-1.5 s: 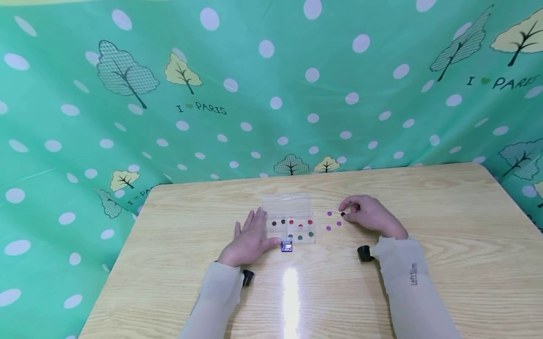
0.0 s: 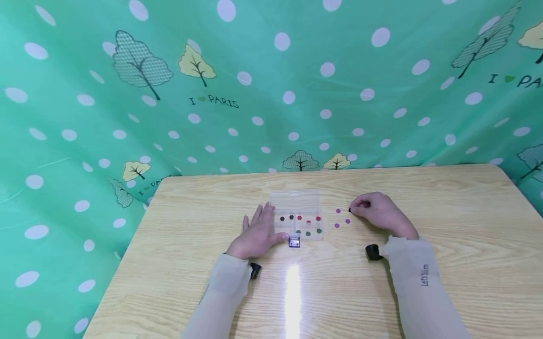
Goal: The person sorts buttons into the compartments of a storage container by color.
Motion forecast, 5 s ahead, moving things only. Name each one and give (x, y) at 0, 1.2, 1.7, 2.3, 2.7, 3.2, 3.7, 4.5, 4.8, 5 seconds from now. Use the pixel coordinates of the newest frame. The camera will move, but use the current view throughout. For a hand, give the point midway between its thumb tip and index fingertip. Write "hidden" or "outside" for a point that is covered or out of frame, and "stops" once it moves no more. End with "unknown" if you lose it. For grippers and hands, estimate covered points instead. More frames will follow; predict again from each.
black button: (350, 210) (341, 205) (334, 204) (317, 210) (304, 213) (290, 216) (280, 219) (273, 220) (273, 219) hidden
right hand: (349, 210) (343, 208) (335, 207) (318, 211) (305, 215) (288, 217) (279, 220) (271, 220) stops

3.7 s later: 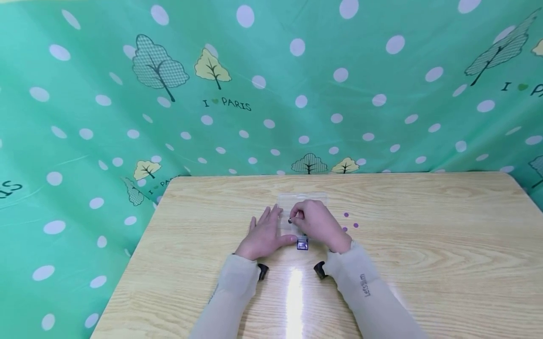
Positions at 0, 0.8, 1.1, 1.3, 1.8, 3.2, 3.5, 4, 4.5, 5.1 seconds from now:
right hand: (288, 222) (280, 222) (278, 221) (278, 221) (278, 222) (292, 215) (306, 212) (335, 208) (354, 216) (354, 224)

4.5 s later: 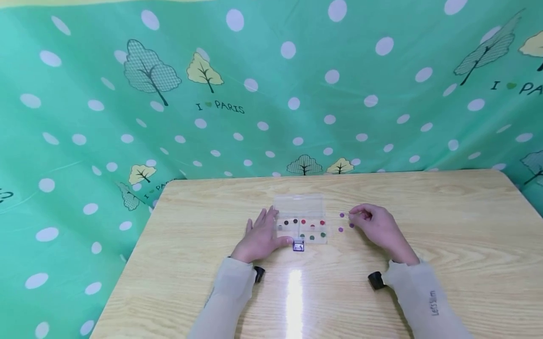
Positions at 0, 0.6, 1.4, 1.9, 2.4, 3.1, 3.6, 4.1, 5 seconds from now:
purple button: (351, 225) (351, 225) (351, 225) (351, 225) (351, 225) (347, 221) (336, 217) (323, 217) (305, 219)
right hand: (349, 216) (349, 224) (349, 227) (350, 225) (349, 225) (347, 220) (338, 217) (324, 218) (304, 220)

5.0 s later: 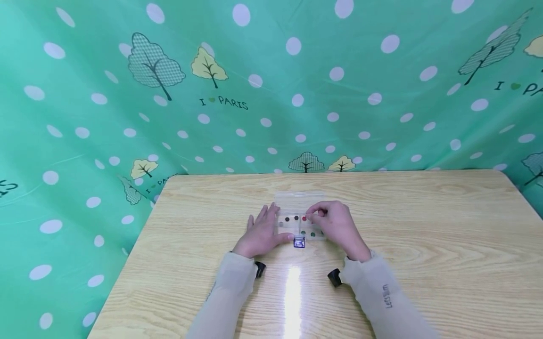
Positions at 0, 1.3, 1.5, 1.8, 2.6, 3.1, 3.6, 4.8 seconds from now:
purple button: (306, 217) (296, 225) (296, 225) (296, 226) (297, 232) stops
right hand: (306, 217) (292, 226) (292, 227) (292, 228) (295, 226) (302, 222) (312, 219) (337, 210)

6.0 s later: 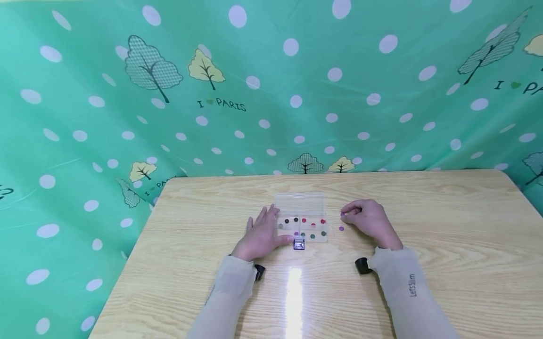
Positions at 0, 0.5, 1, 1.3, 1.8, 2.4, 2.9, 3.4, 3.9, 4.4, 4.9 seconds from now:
purple button: (343, 213) (342, 214) (342, 215) (342, 216) (342, 215) (341, 214) (339, 212) (334, 211) (327, 213) (317, 215) (309, 217)
right hand: (341, 216) (342, 217) (342, 218) (341, 218) (341, 216) (342, 215) (339, 213) (334, 212) (327, 214) (316, 217) (309, 219)

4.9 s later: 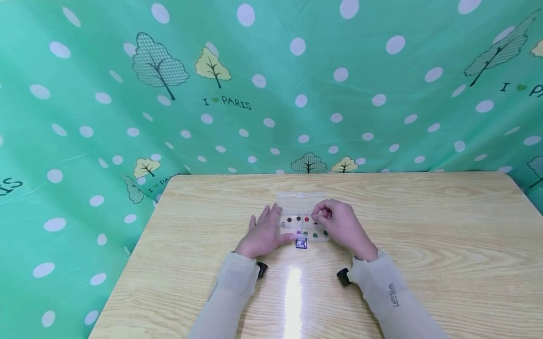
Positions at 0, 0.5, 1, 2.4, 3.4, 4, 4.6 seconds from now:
purple button: (312, 216) (303, 219) (295, 224) (290, 228) stops
right hand: (312, 218) (300, 222) (294, 226) (287, 231) (287, 230) (289, 226) (302, 224)

